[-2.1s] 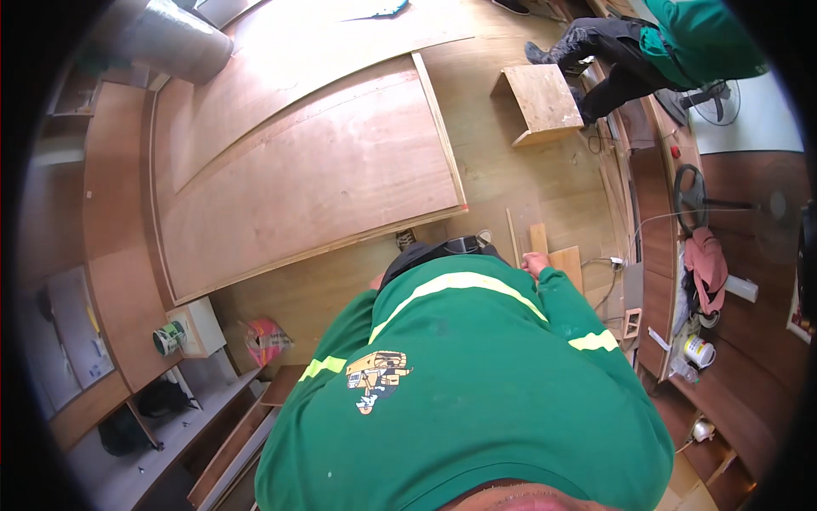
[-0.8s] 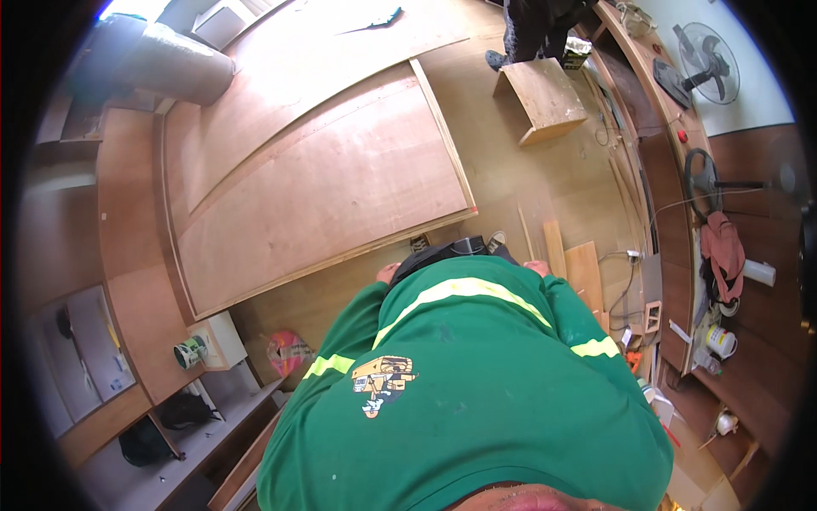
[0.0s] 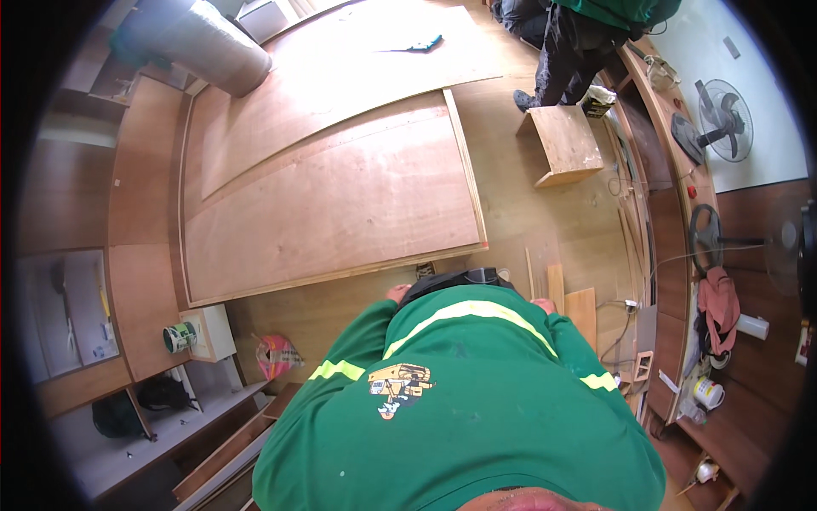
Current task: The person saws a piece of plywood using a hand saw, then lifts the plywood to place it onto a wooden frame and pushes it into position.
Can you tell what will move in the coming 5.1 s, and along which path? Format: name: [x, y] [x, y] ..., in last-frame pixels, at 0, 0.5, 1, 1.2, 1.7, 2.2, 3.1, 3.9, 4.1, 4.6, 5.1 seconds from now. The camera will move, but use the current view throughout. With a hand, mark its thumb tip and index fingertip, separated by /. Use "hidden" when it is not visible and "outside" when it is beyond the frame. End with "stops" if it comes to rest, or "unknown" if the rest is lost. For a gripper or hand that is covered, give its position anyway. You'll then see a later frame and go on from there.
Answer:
left hand: [410, 283]/[410, 284] [407, 280]/[407, 282] [404, 278]/[405, 280] [403, 278]/[404, 280] [407, 278]/[407, 279] [409, 284]/[410, 285] [420, 291]/[421, 293] [401, 273]/[408, 278] [397, 260]/[407, 268] [418, 249]/[437, 250] [414, 251]/[424, 259]
right hand: [527, 301]/[528, 302] [521, 298]/[520, 300] [517, 302]/[518, 304] [517, 302]/[517, 304] [523, 300]/[522, 301] [526, 296]/[524, 298] [538, 298]/[536, 301] [532, 232]/[533, 236] [519, 232]/[521, 235] [527, 228]/[529, 232] [503, 218]/[510, 223]

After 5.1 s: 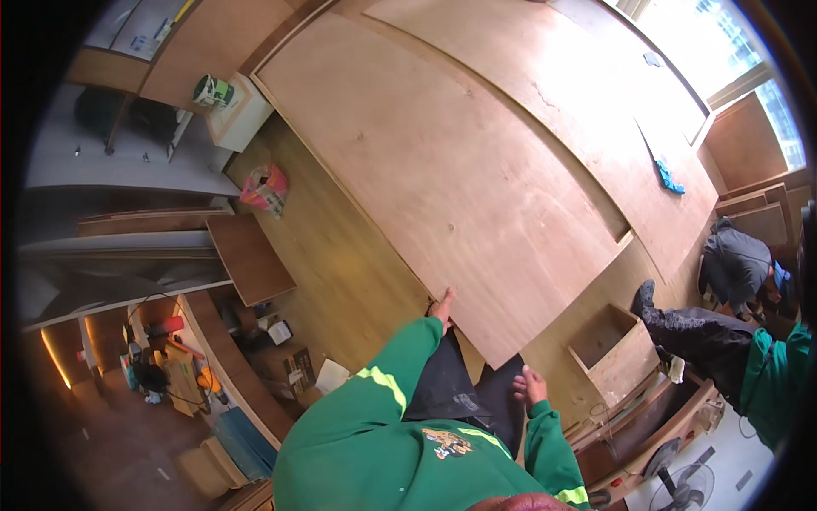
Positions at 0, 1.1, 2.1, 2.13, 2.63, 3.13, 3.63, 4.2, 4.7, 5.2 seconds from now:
large rectangular plywood sheet: [449, 172] [465, 148] [495, 216] [494, 214] [526, 182] [581, 182] [594, 170] [606, 142] [613, 103] [611, 123]
left hand: [449, 288]/[446, 295] [371, 158]/[383, 161] [396, 222]/[403, 225] [398, 217]/[404, 221] [435, 174]/[450, 175] [470, 189]/[470, 193] [494, 205]/[496, 208] [523, 187]/[525, 191] [547, 127]/[546, 137] [505, 253]/[497, 258]
right hand: [525, 366]/[522, 369] [622, 347]/[610, 356] [579, 418]/[566, 419] [578, 417]/[566, 418] [605, 367]/[595, 372] [618, 348]/[608, 352] [623, 319]/[623, 329] [645, 286]/[638, 293] [659, 246]/[657, 257] [545, 391]/[548, 397]

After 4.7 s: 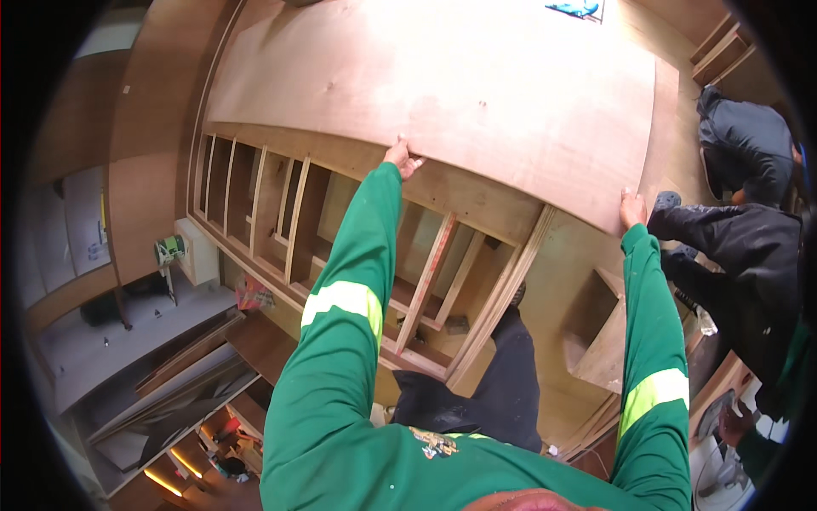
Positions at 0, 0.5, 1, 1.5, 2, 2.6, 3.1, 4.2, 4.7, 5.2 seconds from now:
large rectangular plywood sheet: [434, 61] [467, 239] stops
left hand: [404, 133]/[416, 139] [426, 289]/[423, 294] [355, 339]/[358, 339] [371, 387]/[376, 388] [380, 326]/[374, 313] [454, 280]/[433, 262] [415, 276]/[402, 260] [477, 373]/[471, 350] [427, 351]/[416, 334] [381, 241]/[350, 243]
right hand: [625, 192]/[631, 203] [533, 400]/[540, 403] [523, 404]/[527, 402] [512, 396]/[517, 390] [498, 403]/[513, 402] [497, 406]/[519, 394] stops

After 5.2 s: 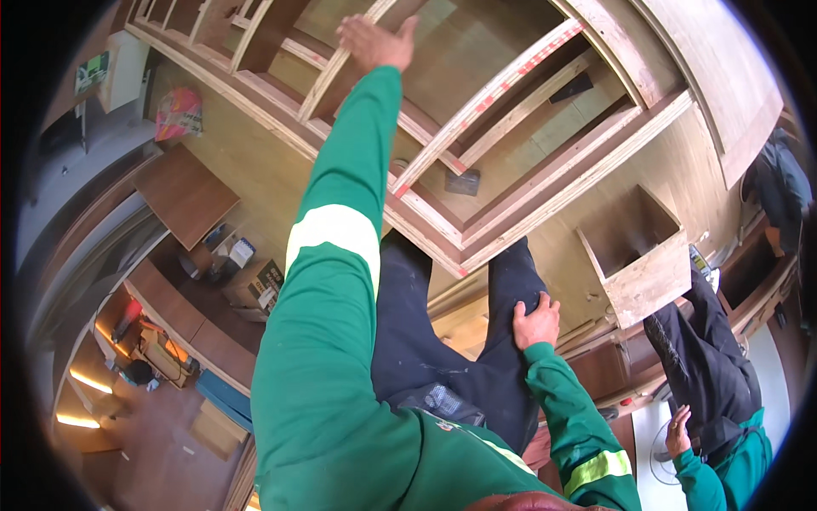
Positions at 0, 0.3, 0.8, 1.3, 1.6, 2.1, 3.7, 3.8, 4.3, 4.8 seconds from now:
left hand: [418, 21]/[358, 16] [508, 43]/[492, 9] [467, 15]/outside [453, 164]/[438, 132] [420, 199]/[394, 177] [491, 244]/[488, 245] [474, 255]/[463, 234] [525, 177]/[515, 175] [497, 234]/[487, 223] [493, 230]/[490, 226]
right hand: [523, 305]/[545, 295] [515, 305]/[538, 296] [509, 306]/[532, 297] [513, 300]/[535, 293] [512, 301]/[535, 294] [512, 303]/[534, 296] [509, 305]/[529, 300] [511, 303]/[531, 298] [508, 304]/[528, 298] [504, 304]/[526, 299]

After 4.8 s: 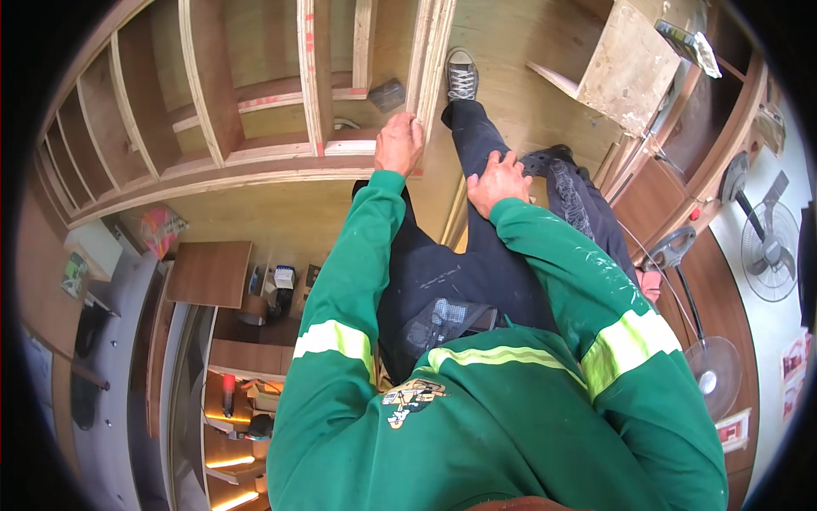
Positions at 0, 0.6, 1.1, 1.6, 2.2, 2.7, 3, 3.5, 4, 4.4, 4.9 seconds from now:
left hand: [416, 123]/[412, 121] [413, 129]/[418, 122] [412, 127]/[415, 121] [407, 131]/[417, 122] [410, 128]/[418, 123] [400, 139]/[395, 131] [419, 126]/[413, 124] [415, 130]/[416, 122] [301, 144]/[276, 150] [280, 144]/[258, 155] [281, 145]/[271, 145]
right hand: [478, 179]/[499, 161] [475, 180]/[497, 161] [475, 179]/[496, 160] [474, 180]/[495, 161] [476, 179]/[497, 160] [476, 178]/[498, 160] [477, 179]/[498, 161] [479, 175]/[500, 155] [483, 176]/[503, 153] [483, 172]/[505, 147] [481, 166]/[499, 139]

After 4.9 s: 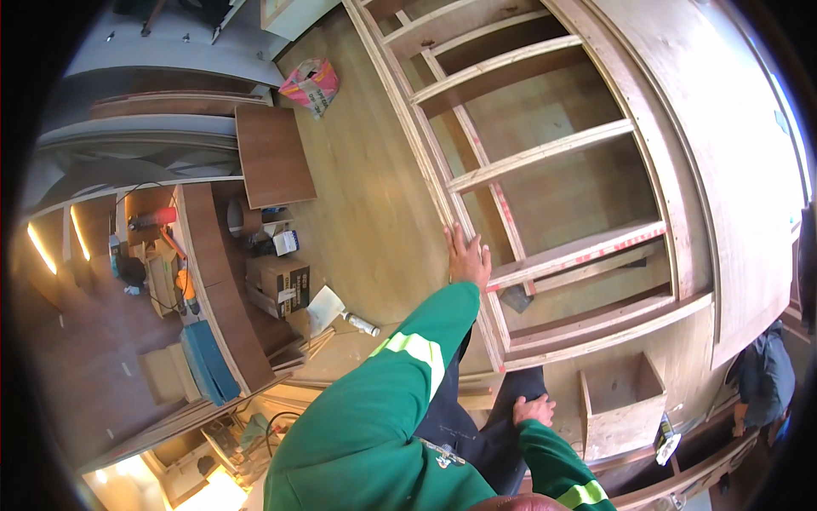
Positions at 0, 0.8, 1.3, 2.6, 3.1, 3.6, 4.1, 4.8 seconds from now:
left hand: [486, 249]/[479, 236] [483, 250]/[478, 241] [482, 249]/[478, 240] [484, 249]/[479, 240] [498, 264]/[487, 239] [308, 232]/[312, 235] [326, 125]/[325, 142] [373, 21]/[364, 40]
right hand: [524, 402]/[545, 400] [524, 403]/[545, 404] [524, 404]/[545, 404] [524, 404]/[545, 405] [520, 400]/[535, 403] [438, 284]/[445, 284] [464, 176]/[454, 180] [548, 54]/[540, 57]

